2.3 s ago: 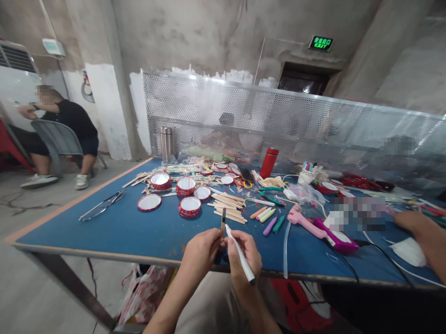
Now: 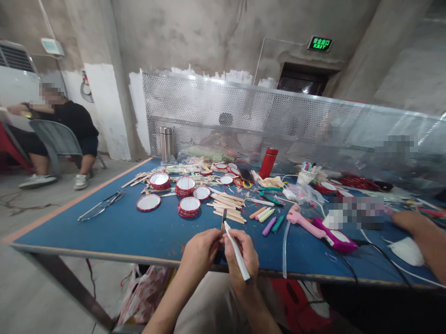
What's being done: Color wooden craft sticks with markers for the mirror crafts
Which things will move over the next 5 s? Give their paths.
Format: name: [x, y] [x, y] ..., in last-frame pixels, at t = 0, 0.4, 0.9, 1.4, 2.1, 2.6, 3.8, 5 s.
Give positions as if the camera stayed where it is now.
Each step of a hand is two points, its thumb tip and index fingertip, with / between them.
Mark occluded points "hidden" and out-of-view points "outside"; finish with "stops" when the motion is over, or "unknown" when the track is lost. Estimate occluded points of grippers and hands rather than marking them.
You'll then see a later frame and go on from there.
white marker with black tip: [237, 251] [237, 252] [238, 254] [238, 254] [238, 255] [239, 253] [239, 254] [255, 235]
right hand: [228, 238]/[227, 234] [229, 239]/[227, 235] [229, 240]/[227, 236] [229, 241]/[226, 237] [229, 241]/[227, 237] [230, 240]/[230, 235] [231, 241]/[230, 235] [249, 231]/[243, 223]

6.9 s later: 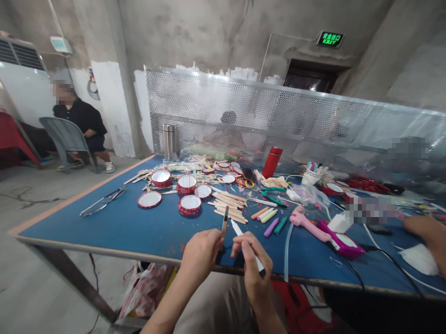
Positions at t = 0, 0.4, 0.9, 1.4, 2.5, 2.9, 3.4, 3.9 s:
right hand: [246, 242]/[236, 243] [242, 245]/[231, 246] [242, 246]/[231, 247] [241, 248]/[230, 248] stops

